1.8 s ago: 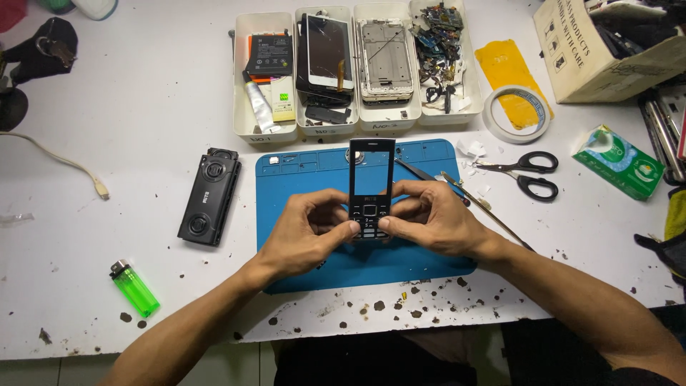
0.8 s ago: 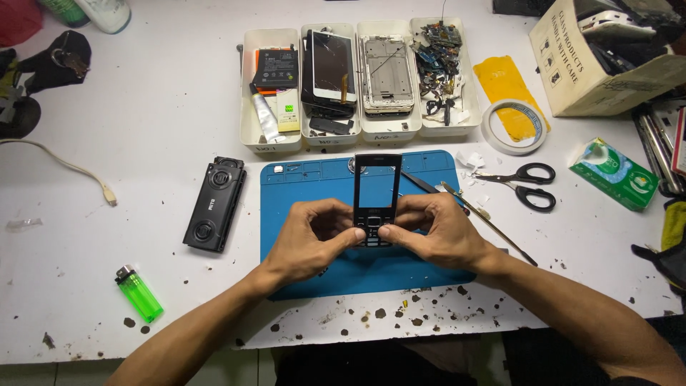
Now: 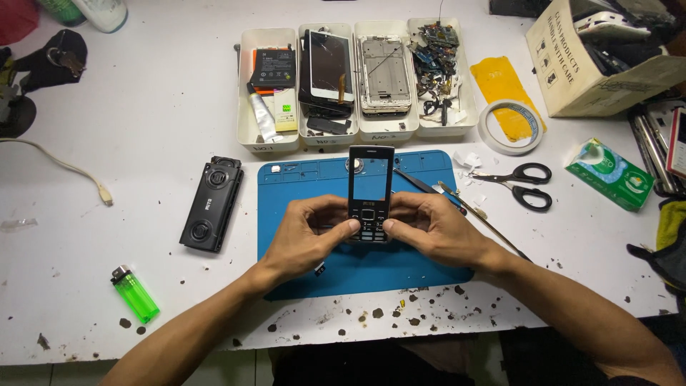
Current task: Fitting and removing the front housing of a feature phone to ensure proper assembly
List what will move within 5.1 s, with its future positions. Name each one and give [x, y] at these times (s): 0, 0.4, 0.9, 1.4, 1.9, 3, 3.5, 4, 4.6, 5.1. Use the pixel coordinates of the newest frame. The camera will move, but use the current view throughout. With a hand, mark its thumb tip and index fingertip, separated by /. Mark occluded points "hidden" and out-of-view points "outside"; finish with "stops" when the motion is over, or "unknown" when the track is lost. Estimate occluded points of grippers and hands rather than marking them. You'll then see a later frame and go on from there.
black feature phone front housing with keypad: [370, 196] [365, 203] [363, 196] [367, 202] [363, 193] [371, 208] [373, 219] [361, 221] stops
left hand: [360, 225]/[363, 210] [368, 234]/[361, 221] [360, 226]/[365, 211] [362, 230]/[368, 216] [346, 214]/[361, 199] [359, 236]/[365, 207] [297, 173]/[297, 177] [264, 146]/[267, 143] [298, 184]/[294, 186] [316, 261]/[346, 253]
right hand: [379, 226]/[368, 218] [373, 237]/[367, 222] [377, 228]/[369, 213] [381, 231]/[373, 219] [389, 212]/[369, 195] [383, 264]/[391, 155] [391, 271]/[381, 164] [377, 270]/[372, 170] [384, 272]/[369, 185] [385, 286]/[374, 254]

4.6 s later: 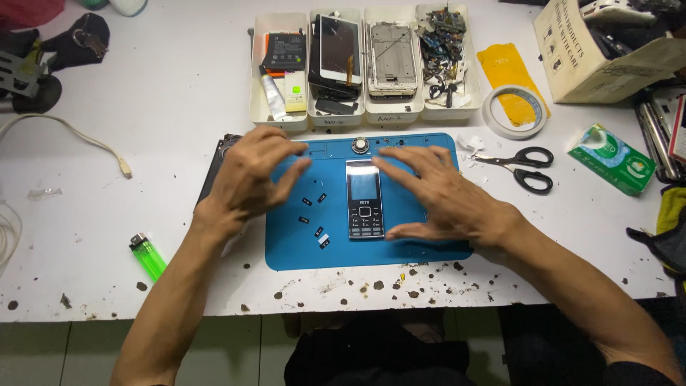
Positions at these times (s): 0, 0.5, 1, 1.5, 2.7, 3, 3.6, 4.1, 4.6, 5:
left hand: [307, 156]/[303, 159] [322, 232]/[351, 225] [323, 228]/[356, 221] [326, 226]/[357, 224] stops
right hand: [386, 243]/[375, 160] [387, 256]/[378, 227] [389, 259]/[377, 221] [391, 262]/[373, 221] [388, 266]/[370, 225] [392, 259]/[376, 220] [395, 263]/[378, 227] [390, 263]/[375, 225] [391, 259]/[377, 221] [389, 263]/[372, 219]

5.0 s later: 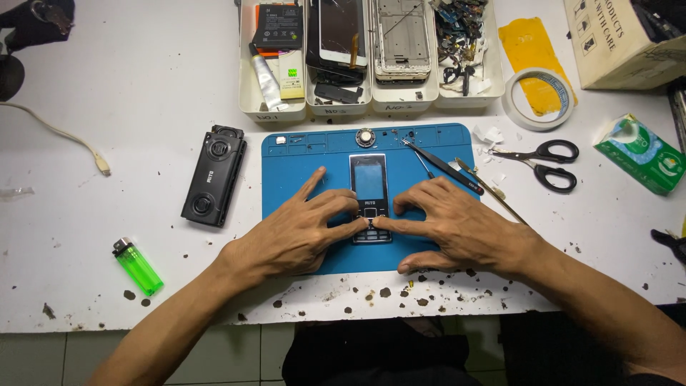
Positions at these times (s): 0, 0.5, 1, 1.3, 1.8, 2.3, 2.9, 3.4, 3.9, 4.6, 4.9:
black feature phone front housing with keypad: [370, 198] [370, 198] [370, 198] [370, 198] [370, 198] [370, 198] [369, 199] [379, 190] [370, 182] [362, 166] [371, 183]
left hand: [326, 229]/[365, 228] [322, 232]/[359, 232] [324, 233]/[359, 232] [323, 231]/[358, 232] [322, 232]/[363, 233] [322, 193]/[319, 199] [340, 169]/[335, 183] [353, 200]/[344, 157] [357, 215]/[362, 190] [358, 205]/[359, 178] [364, 219]/[366, 191]
right hand: [397, 274]/[377, 224] [394, 273]/[375, 225] [401, 270]/[383, 228] [403, 269]/[388, 231] [400, 271]/[383, 231] [410, 242]/[405, 166] [380, 259]/[375, 149] [385, 248]/[405, 133] [390, 219]/[380, 177] [386, 237]/[393, 138] [383, 242]/[395, 130]

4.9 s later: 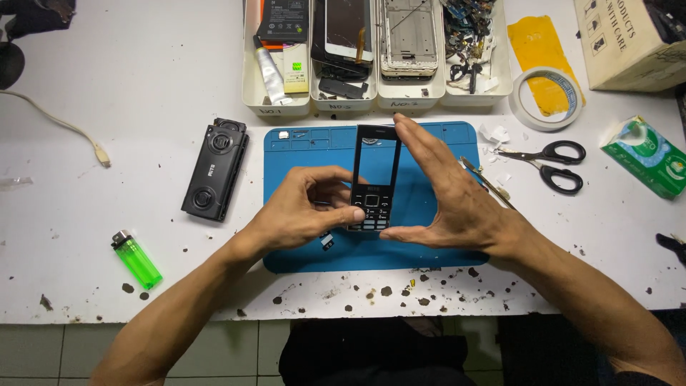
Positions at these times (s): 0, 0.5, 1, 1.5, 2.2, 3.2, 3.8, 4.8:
black feature phone front housing with keypad: [374, 180] [381, 182] [382, 192] stops
left hand: [366, 216]/[369, 188] [350, 194]/[356, 172] [278, 124]/[273, 137] [287, 148]/[279, 133] [274, 171]/[281, 191] [334, 226]/[372, 225] [332, 236]/[365, 228] [347, 206]/[345, 169]
right hand: [384, 240]/[400, 126] [388, 239]/[410, 126] [395, 247]/[397, 139] [392, 250]/[393, 143] [391, 249]/[391, 139] [403, 268]/[381, 229] [404, 266]/[388, 229] [391, 246]/[401, 142]

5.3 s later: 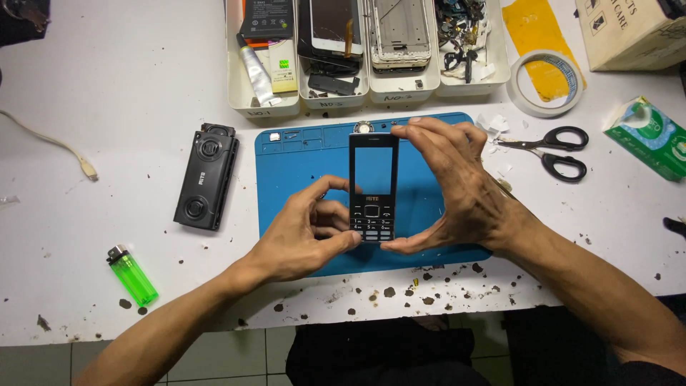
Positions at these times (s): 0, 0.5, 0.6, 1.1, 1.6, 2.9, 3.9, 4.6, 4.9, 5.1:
black feature phone front housing with keypad: [373, 190] [365, 180] [363, 176] [374, 171] stops
left hand: [360, 234]/[363, 195] [360, 229]/[354, 192] [358, 226]/[351, 189] [361, 209]/[363, 180] [374, 205]/[372, 180] [359, 195]/[368, 181] [355, 180]/[372, 179] [360, 206]/[371, 173] [365, 204]/[371, 176] [359, 197]/[367, 182]
right hand: [381, 245]/[410, 133] [387, 261]/[407, 124] [391, 230]/[403, 126] [389, 210]/[383, 190] [393, 205]/[395, 192] [397, 202]/[388, 191] [396, 198]/[386, 188] [396, 197]/[387, 187] [395, 199]/[386, 187] [394, 200]/[385, 192]

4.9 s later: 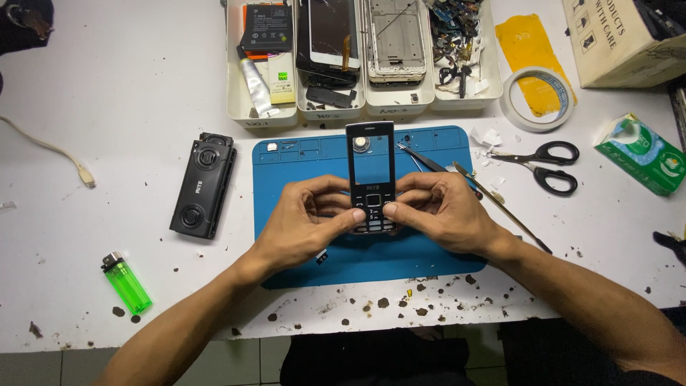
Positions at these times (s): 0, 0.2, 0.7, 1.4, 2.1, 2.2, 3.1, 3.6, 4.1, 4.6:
left hand: [358, 216]/[365, 189] [354, 209]/[361, 195] [348, 193]/[363, 193] [353, 214]/[361, 195] [359, 207]/[366, 197] [361, 208]/[367, 198] [364, 216]/[366, 194] [353, 214]/[366, 190] [359, 223]/[367, 192] [354, 220]/[365, 193]

